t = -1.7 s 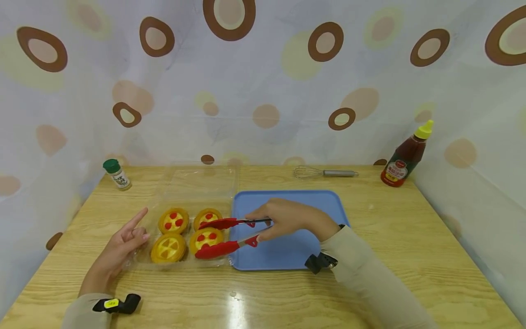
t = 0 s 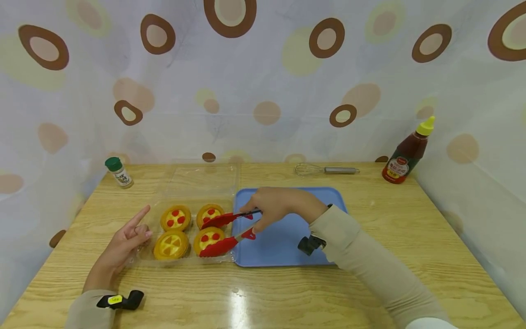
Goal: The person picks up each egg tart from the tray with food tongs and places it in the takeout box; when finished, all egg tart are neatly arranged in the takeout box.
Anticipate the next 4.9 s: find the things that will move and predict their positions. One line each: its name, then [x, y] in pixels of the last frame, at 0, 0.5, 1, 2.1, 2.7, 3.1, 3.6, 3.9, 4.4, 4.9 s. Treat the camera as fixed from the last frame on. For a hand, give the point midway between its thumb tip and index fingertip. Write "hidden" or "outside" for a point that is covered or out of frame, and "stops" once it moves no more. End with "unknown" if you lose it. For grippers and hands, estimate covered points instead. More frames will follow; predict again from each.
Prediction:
red-tipped metal food tongs: [242, 227] [243, 225] [249, 223] [307, 225] [360, 214] [379, 212] [378, 215] [380, 216] stops
right hand: [253, 220] [255, 219] [262, 218] [318, 223] [371, 214] [383, 211] [382, 210] [384, 212] [382, 215] [366, 202]

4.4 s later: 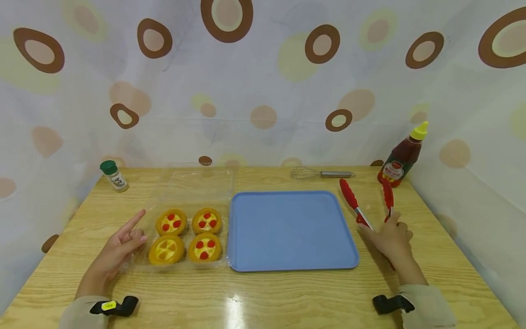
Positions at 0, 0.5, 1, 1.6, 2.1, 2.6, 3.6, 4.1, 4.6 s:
clear plastic takeout box: [187, 228] [187, 228] [187, 228] [187, 228] [186, 227] [185, 227] [182, 232] [182, 231] [184, 214]
egg tart with red berries: [205, 248] [205, 248] [205, 248] [205, 248] [205, 248] [205, 248] [205, 248] [205, 248] [206, 228]
left hand: [156, 220] [156, 220] [156, 219] [158, 221] [159, 220] [155, 218] [137, 235] [138, 236] [144, 221]
right hand: [378, 218] [361, 205] [276, 189] [251, 179] [247, 173] [243, 166] [236, 241] [234, 238] [234, 218]

